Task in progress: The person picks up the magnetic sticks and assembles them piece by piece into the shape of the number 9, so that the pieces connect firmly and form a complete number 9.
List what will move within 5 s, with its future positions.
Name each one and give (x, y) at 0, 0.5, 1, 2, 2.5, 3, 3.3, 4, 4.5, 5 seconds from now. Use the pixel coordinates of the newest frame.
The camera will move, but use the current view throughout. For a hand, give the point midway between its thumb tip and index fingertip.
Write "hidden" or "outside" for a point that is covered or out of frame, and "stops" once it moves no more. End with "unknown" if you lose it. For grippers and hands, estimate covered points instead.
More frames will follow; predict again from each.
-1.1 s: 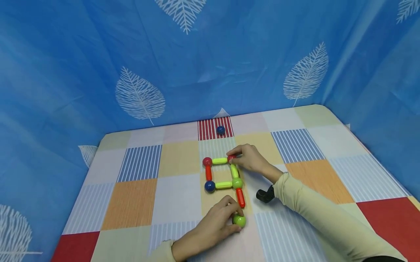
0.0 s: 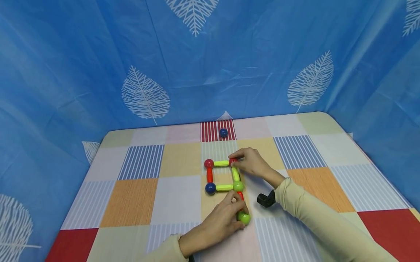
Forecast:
lime green magnetic stick: (202, 237) (202, 237) (202, 237) (202, 237) (202, 237) (198, 238) (198, 237) (218, 220) (228, 218) (228, 217)
left hand: (248, 223) (246, 223) (238, 221) (249, 221) (230, 215) (204, 245) (204, 242) (224, 225) (234, 222) (234, 220)

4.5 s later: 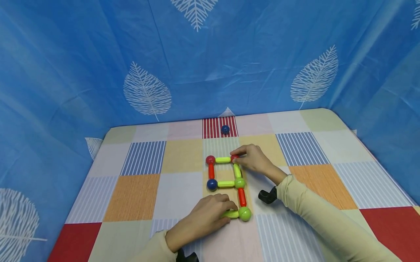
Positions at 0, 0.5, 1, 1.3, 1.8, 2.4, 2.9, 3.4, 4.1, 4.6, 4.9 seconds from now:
blue magnetic ball: (225, 130) (225, 130) (225, 130) (225, 130) (225, 130) (225, 130) (225, 130) (225, 130) (228, 127) (204, 131) (181, 140)
left hand: (235, 218) (235, 216) (235, 218) (232, 217) (246, 216) (250, 218) (244, 185) (227, 130) (232, 126) (207, 130) (184, 139)

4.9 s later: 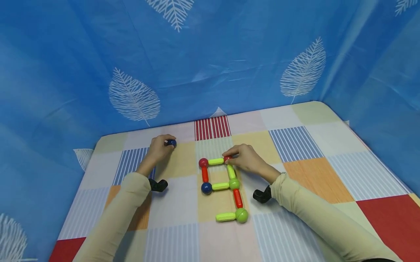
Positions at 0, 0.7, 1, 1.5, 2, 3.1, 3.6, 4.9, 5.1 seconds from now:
blue magnetic ball: (171, 143) (162, 174) (170, 185) (186, 199) (196, 208) (208, 215) stops
left hand: (175, 142) (166, 173) (175, 185) (191, 201) (201, 209) (213, 216) stops

